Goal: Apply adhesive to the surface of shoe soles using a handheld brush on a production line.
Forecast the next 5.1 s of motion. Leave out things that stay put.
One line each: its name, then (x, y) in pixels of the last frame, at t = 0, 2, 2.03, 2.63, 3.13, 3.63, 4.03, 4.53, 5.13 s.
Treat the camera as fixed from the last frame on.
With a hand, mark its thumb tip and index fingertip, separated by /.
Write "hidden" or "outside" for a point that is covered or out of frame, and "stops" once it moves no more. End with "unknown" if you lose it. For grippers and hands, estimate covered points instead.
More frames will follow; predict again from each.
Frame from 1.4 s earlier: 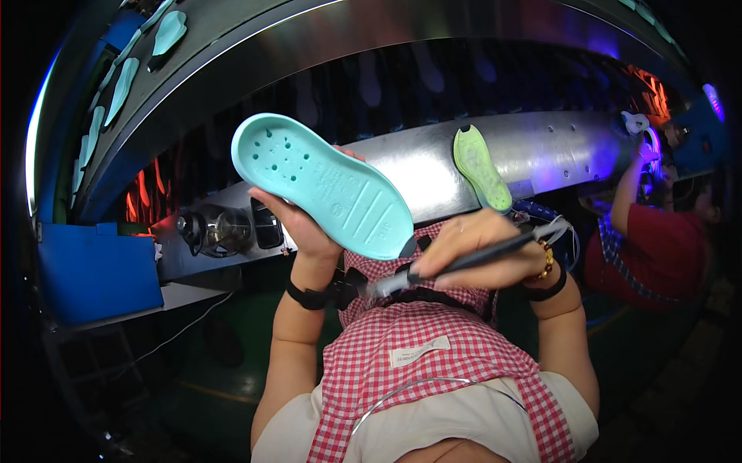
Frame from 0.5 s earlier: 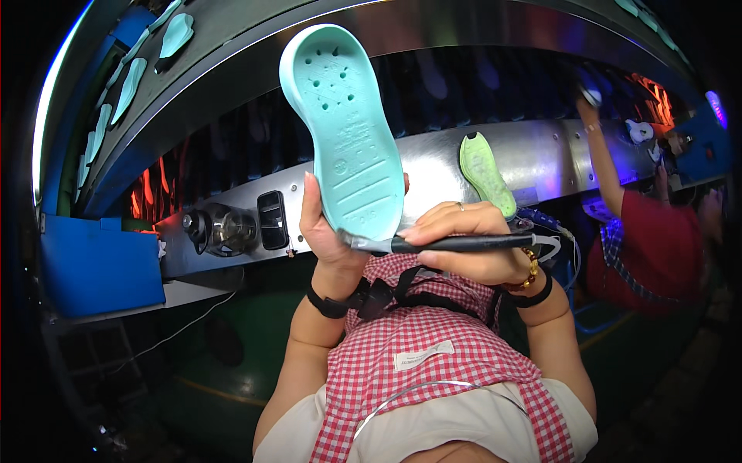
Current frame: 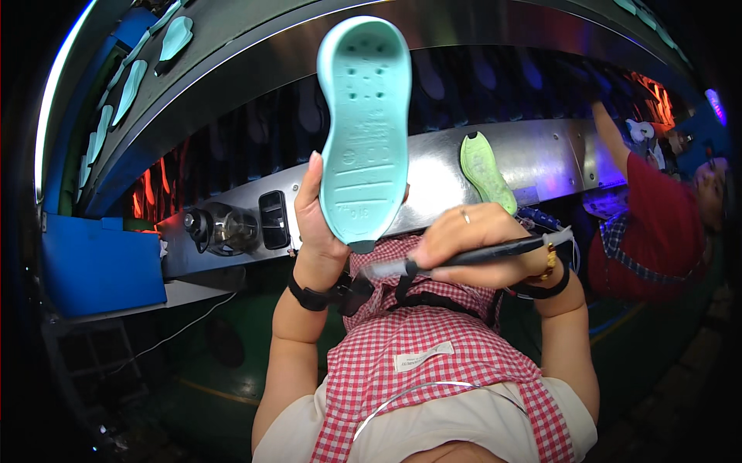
black-handled glue brush: (446, 259) (420, 242) (421, 242) (427, 220) (428, 201) (410, 233) (422, 241) (413, 251) (428, 209)
turquoise shoe sole: (365, 133) (396, 168) (396, 168) (393, 170) (384, 174) (385, 164) (390, 160) (393, 167) (380, 172)
left hand: (311, 152)/(368, 132) (355, 180)/(386, 173) (355, 180)/(386, 173) (353, 181)/(388, 176) (347, 184)/(385, 178) (336, 184)/(372, 173) (347, 183)/(386, 166) (356, 184)/(393, 172) (340, 185)/(379, 173)
right hand: (441, 277)/(429, 263) (419, 245)/(413, 232) (419, 245)/(414, 232) (427, 232)/(422, 216) (429, 210)/(424, 192) (429, 256)/(414, 254) (423, 241)/(415, 228) (416, 251)/(409, 241) (430, 208)/(423, 199)

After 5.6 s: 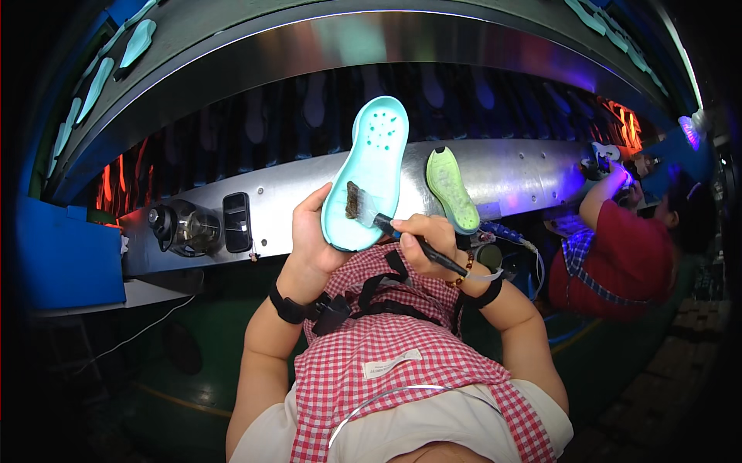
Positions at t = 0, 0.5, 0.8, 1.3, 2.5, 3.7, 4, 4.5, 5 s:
black-handled glue brush: (406, 235) (407, 225) (426, 183) (409, 178) (413, 232) (549, 189) (570, 211) (566, 176) (517, 184)
turquoise shoe sole: (369, 174) (368, 181) (365, 180) (362, 183) (339, 172) (166, 15) stops
turquoise shoe sole: hidden hidden hidden hidden hidden outside outside outside (339, 26)
left hand: (331, 185)/(367, 176) (333, 186)/(368, 179) (336, 186)/(373, 179) (352, 188)/(379, 178) (299, 193)/(331, 179) outside outside outside (272, 106)/(299, 93)
right hand: (405, 236)/(399, 223) (405, 230)/(400, 216) (421, 185)/(414, 169) (405, 170)/(402, 166) (423, 234)/(403, 223) (561, 189)/(545, 180) (576, 207)/(565, 200) (571, 180)/(565, 169) (522, 186)/(515, 173)

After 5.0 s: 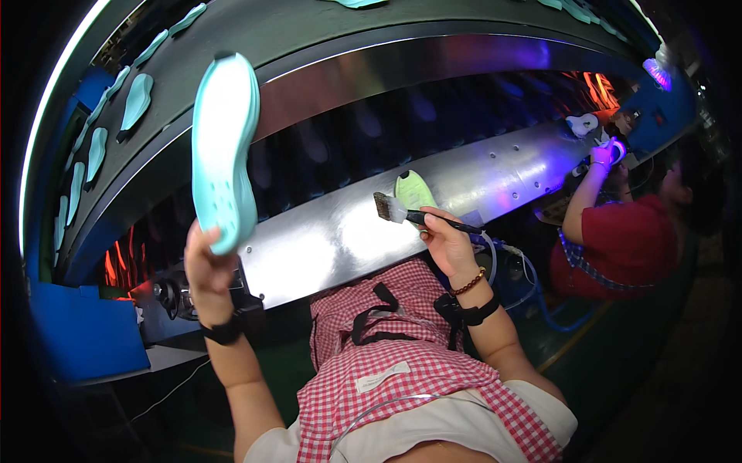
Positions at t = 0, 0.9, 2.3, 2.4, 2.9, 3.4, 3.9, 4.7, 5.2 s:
black-handled glue brush: (425, 219) (289, 271) (320, 289) (317, 287) (312, 315) (314, 309) (331, 320) (307, 284) (330, 297)
turquoise shoe sole: (225, 150) (296, 281) (230, 269) (230, 267) (281, 254) (283, 294) (266, 291) (274, 283) (239, 284)
left hand: (200, 226)/(219, 205) (255, 270)/(288, 246) (189, 284)/(223, 235) (189, 281)/(224, 232) (255, 267)/(283, 255) (261, 284)/(292, 280) (226, 278)/(256, 275) (222, 276)/(262, 239) (189, 300)/(213, 244)
right hand: (429, 219)/(423, 209) (290, 281)/(283, 266) (323, 302)/(310, 291) (321, 295)/(310, 283) (313, 325)/(298, 315) (323, 319)/(305, 313) (336, 330)/(320, 323) (306, 295)/(293, 284) (329, 310)/(315, 298)

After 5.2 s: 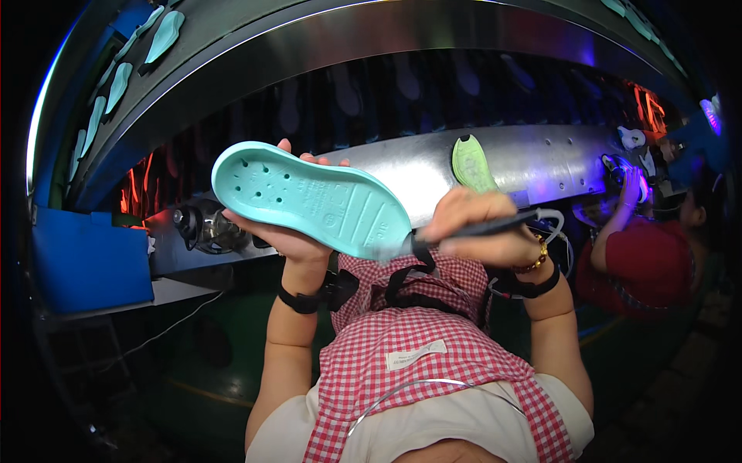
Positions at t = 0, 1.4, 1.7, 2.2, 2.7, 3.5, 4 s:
black-handled glue brush: (450, 234) (417, 251) (433, 246) (458, 220) (442, 186) (496, 217) (526, 205)
turquoise shoe sole: (313, 200) (332, 135) (403, 183) (389, 204) (386, 184) (205, 23) (177, 25)
left hand: (223, 219)/(283, 140) (274, 156)/(333, 130) (353, 173)/(386, 168) (361, 195)/(381, 186) (355, 191)/(385, 183) (117, 73)/(166, 21) outside
right hand: (443, 252)/(431, 233) (416, 271)/(400, 258) (442, 256)/(420, 253) (464, 230)/(444, 222) (433, 188)/(428, 175) (511, 222)/(496, 195) (526, 208)/(523, 192)

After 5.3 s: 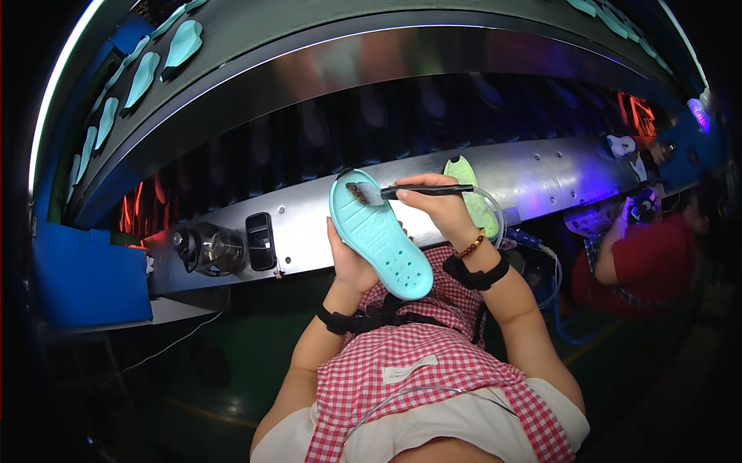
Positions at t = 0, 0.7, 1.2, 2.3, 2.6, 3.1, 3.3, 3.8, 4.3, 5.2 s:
black-handled glue brush: (408, 191) (407, 242) (412, 244) (426, 259) (444, 249) (441, 250) (435, 248) (424, 262) (423, 257) (414, 221)
turquoise shoe sole: (378, 235) (368, 230) (320, 209) (386, 188) (395, 220) (371, 221) (345, 218) (341, 222) (326, 211) (342, 161)
left hand: (328, 219)/(383, 202) (316, 214)/(365, 192) (265, 226)/(313, 176) (334, 201)/(368, 191) (360, 214)/(384, 217) (310, 215)/(350, 215) (289, 201)/(343, 185) (280, 212)/(344, 183) (256, 217)/(321, 167) (304, 196)/(339, 165)
right hand: (403, 195)/(397, 185) (398, 248)/(387, 236) (414, 263)/(403, 248) (420, 276)/(403, 261) (439, 260)/(423, 252) (441, 263)/(430, 251) (435, 261)/(426, 243) (417, 271)/(408, 259) (421, 262)/(408, 249) (411, 241)/(398, 226)

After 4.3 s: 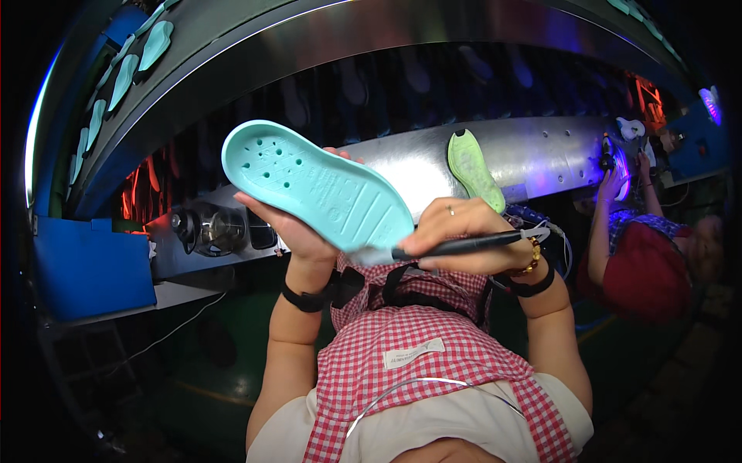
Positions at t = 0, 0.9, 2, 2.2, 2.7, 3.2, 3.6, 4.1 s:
black-handled glue brush: (434, 248) (424, 205) (468, 214) (470, 205) (462, 168) (500, 199) (513, 194) (568, 179)
turquoise shoe sole: (318, 190) (341, 129) (406, 194) (393, 187) (386, 167) (350, 132) outside outside
left hand: (236, 200)/(311, 138) (288, 174)/(332, 135) (384, 179)/(399, 178) (373, 179)/(391, 175) (362, 172)/(393, 166) (275, 156)/(321, 132) outside outside
right hand: (430, 254)/(416, 238) (419, 230)/(404, 212) (471, 226)/(450, 223) (475, 218)/(456, 209) (453, 174)/(448, 158) (501, 213)/(486, 195) (529, 193)/(513, 177) (574, 179)/(564, 170)

